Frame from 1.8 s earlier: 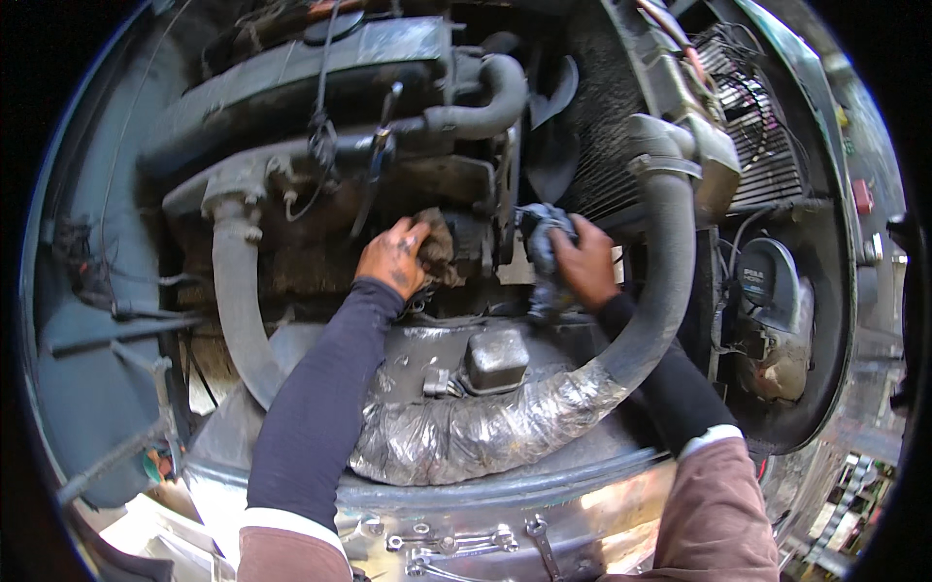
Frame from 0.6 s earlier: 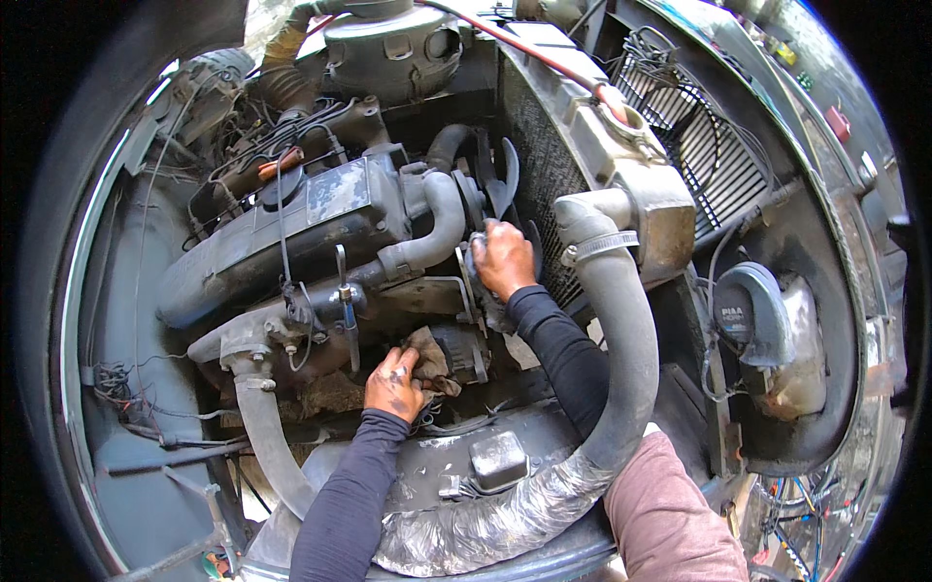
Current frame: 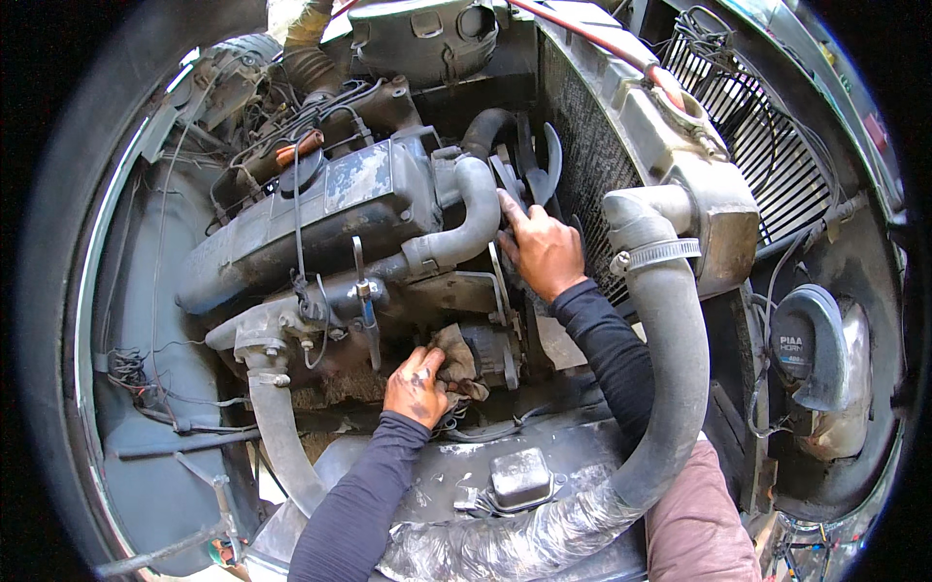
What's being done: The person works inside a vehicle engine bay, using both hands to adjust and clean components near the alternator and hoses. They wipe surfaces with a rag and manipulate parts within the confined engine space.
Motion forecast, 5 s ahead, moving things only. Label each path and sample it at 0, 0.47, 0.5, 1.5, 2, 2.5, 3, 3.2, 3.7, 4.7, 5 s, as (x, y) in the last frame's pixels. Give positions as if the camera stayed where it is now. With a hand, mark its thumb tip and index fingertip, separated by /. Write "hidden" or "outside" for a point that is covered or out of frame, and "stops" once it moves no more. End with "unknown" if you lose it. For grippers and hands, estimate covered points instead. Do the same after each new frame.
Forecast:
blue-grey rag: (524, 288) (530, 287) (530, 287) (536, 283) (534, 264) (531, 250) (529, 261) (522, 252) (529, 237) (517, 247) (523, 289)
black fan belt: hidden hidden hidden hidden hidden hidden hidden hidden hidden (521, 151) (532, 238)
left hand: (439, 383)/(441, 356) (440, 382)/(444, 355) (440, 382)/(443, 354) (436, 382)/(442, 355) (440, 384)/(444, 356) (435, 383)/(442, 355) (439, 383)/(443, 352) (436, 382)/(442, 352) (437, 384)/(442, 351) (440, 399)/(450, 374) (443, 395)/(453, 365)
right hand: (508, 238)/(506, 187) (509, 219)/(507, 173) (510, 217)/(506, 172) (508, 233)/(532, 223) (513, 203)/(529, 190) (506, 184)/(521, 184) (507, 178)/(515, 170) (502, 171)/(508, 162) (506, 157)/(510, 153) (522, 198)/(522, 191) (544, 323)/(532, 303)

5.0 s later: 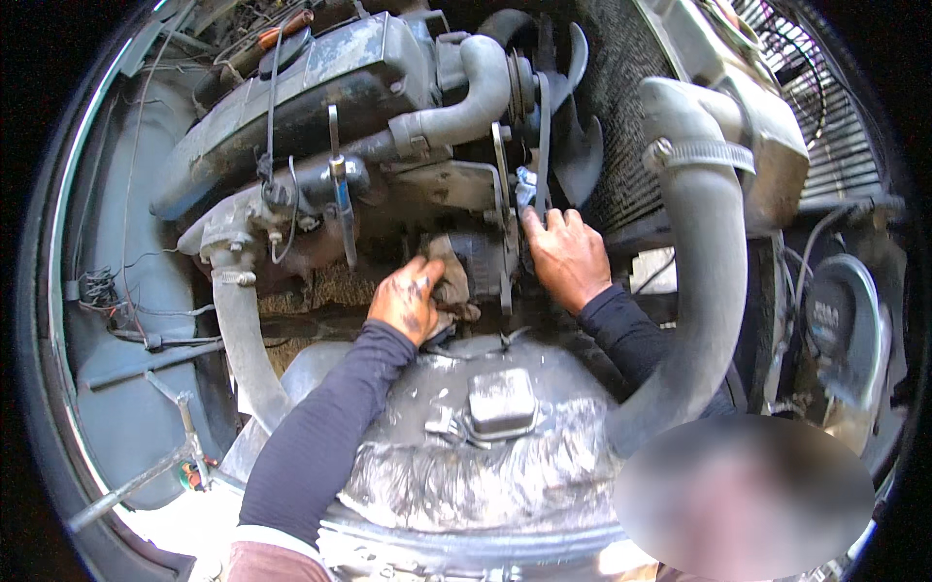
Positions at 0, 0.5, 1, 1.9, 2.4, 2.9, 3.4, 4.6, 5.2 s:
blue-grey rag: (527, 192) (551, 295) (581, 276) (658, 514) (665, 510) (681, 510) (697, 510) (641, 520) (653, 522)
black fan belt: (543, 138) (546, 148) (538, 197) hidden hidden hidden hidden hidden hidden
left hand: (426, 301)/(440, 268) (426, 292)/(442, 266) (438, 292)/(450, 260) (439, 251)/(439, 250) (442, 232)/(446, 227) (443, 232)/(443, 228) (441, 241)/(437, 237) (420, 241)/(411, 237) (431, 244)/(424, 242)
right hand: (546, 233)/(535, 209) (565, 258)/(540, 221) (600, 297)/(588, 274) (657, 546)/(691, 510) (658, 538)/(685, 515) (659, 546)/(683, 520) (655, 547)/(677, 526) (636, 549)/(668, 529) (650, 549)/(676, 526)

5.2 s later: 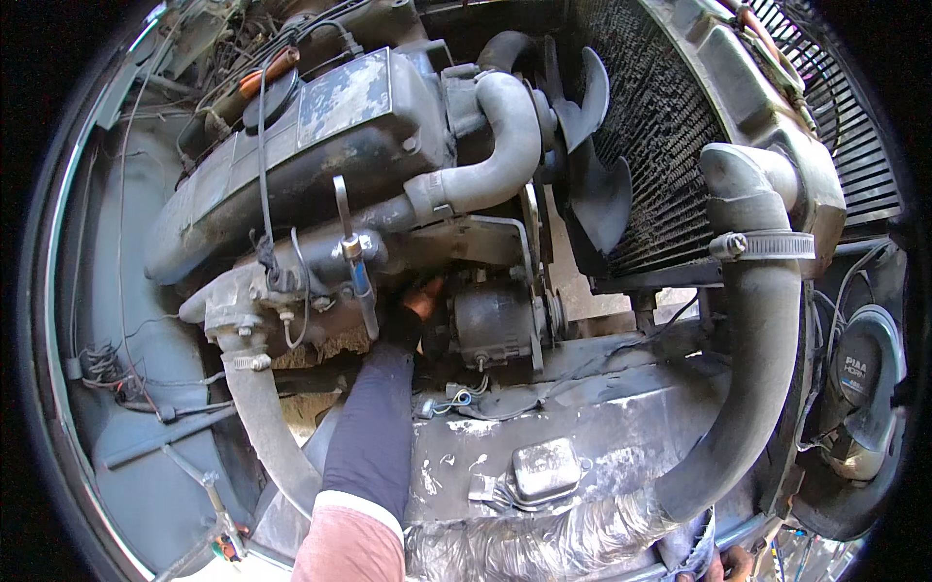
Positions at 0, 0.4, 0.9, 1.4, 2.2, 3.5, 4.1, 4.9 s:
blue-grey rag: (689, 547) (689, 531) (679, 535) (667, 564) (673, 439) (577, 331) (552, 335) (550, 337)
dirty brown rag: hidden hidden outside outside (364, 395) hidden hidden hidden
left hand: (440, 286)/(433, 283) (429, 312)/(417, 307) outside outside (376, 422)/(369, 391) unknown
right hand: (687, 571)/(711, 548) (693, 557)/(720, 532) (685, 548)/(715, 524) (668, 570)/(699, 544) (686, 350)/(676, 343) (583, 280)/(581, 289) (566, 285)/(565, 294) (566, 286)/(563, 295)

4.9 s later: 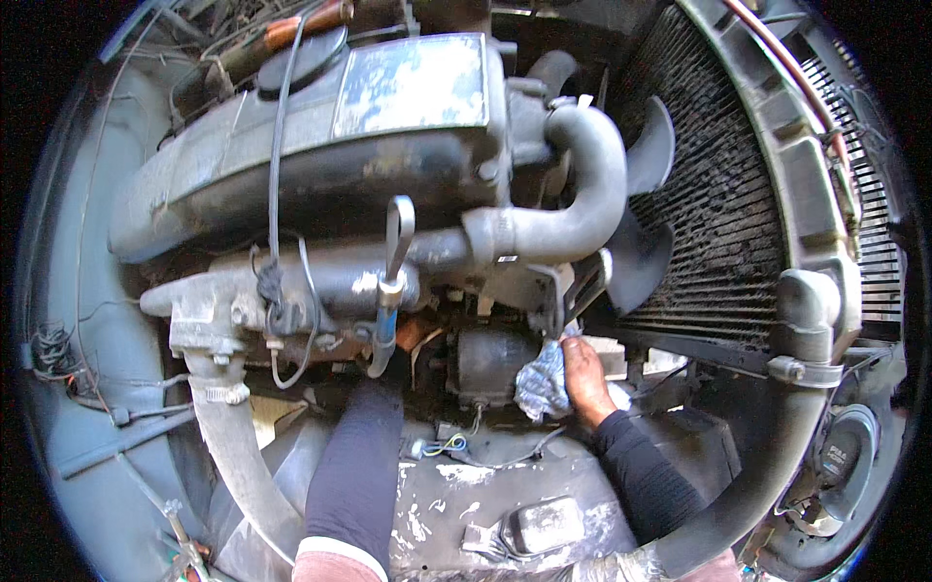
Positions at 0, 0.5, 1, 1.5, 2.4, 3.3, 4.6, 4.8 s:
blue-grey rag: (543, 383) (547, 387) (547, 381) (559, 382) (560, 345) (543, 333) (553, 327) (555, 325)
dirty brown rag: hidden hidden hidden hidden (430, 408) (410, 378) (425, 378) (425, 385)
right hand: (569, 335)/(560, 340) (574, 337)/(561, 342) (571, 330)/(562, 343) (579, 337)/(584, 353) (581, 318)/(577, 322) (538, 300)/(527, 310) (558, 300)/(547, 303) (555, 296)/(546, 302)

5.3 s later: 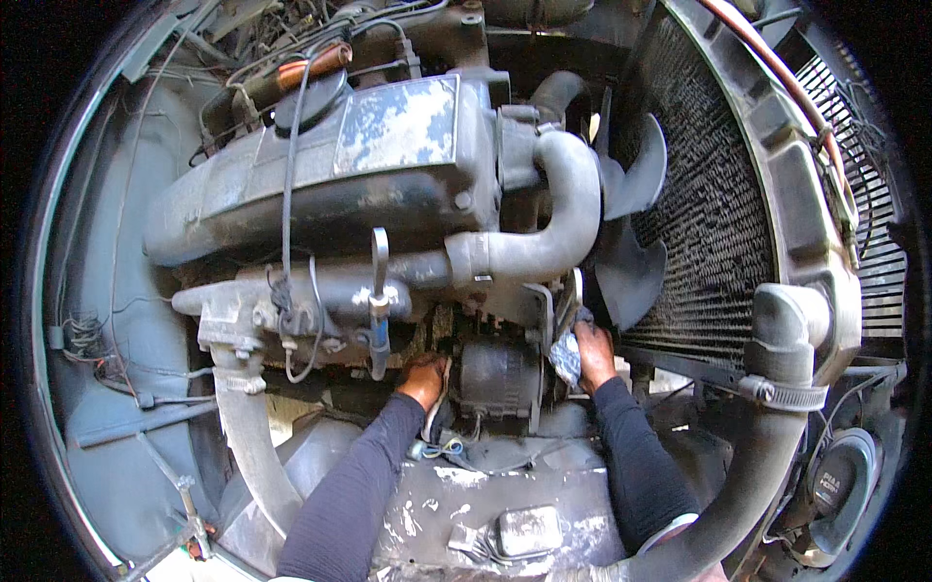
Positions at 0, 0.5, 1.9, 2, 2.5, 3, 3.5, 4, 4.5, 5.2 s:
blue-grey rag: (566, 354) (567, 349) (581, 356) (585, 363) (579, 358) (567, 361) (565, 366) (601, 362) (591, 356) (588, 347)
dirty brown rag: (437, 400) (436, 393) (430, 385) (438, 384) (432, 381) (432, 382) (420, 371) (430, 375) (425, 375) (433, 372)
left hand: (447, 361)/(449, 361) (447, 360)/(448, 361) (434, 355)/(437, 355) (439, 356)/(442, 356) (445, 351)/(446, 351) (443, 342)/(441, 344) (419, 335)/(422, 336) (434, 340)/(432, 339) (436, 336)/(434, 332) (437, 338)/(431, 341)
right hand: (579, 325)/(573, 327) (573, 323)/(567, 319) (607, 387)/(609, 366) (612, 380)/(614, 365) (585, 379)/(586, 361) (575, 375)/(581, 360) (580, 370)/(582, 363) (610, 383)/(630, 330) (605, 375)/(623, 330) (601, 350)/(605, 347)

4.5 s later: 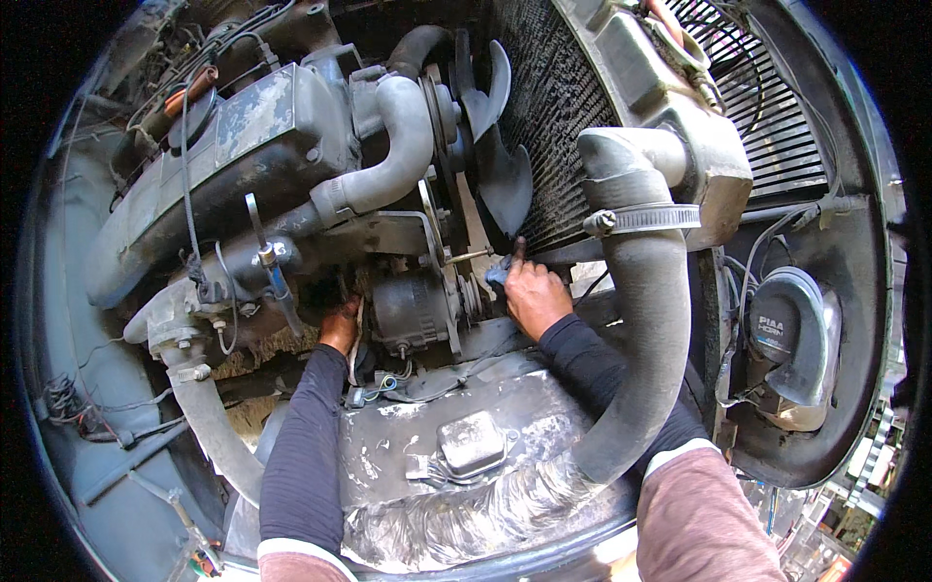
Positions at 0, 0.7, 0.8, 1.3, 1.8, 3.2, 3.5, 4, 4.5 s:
blue-grey rag: (499, 272) (495, 265) (487, 267) (492, 264) (488, 251) hidden (467, 264) (494, 281) (497, 256)
right hand: (519, 287)/(523, 240) (508, 264)/(512, 261) (506, 258)/(510, 260) (509, 258)/(517, 256) (505, 256)/(508, 249) (491, 276)/(463, 243) (485, 264)/(466, 249) (512, 289)/(497, 261) (494, 274)/(510, 250)

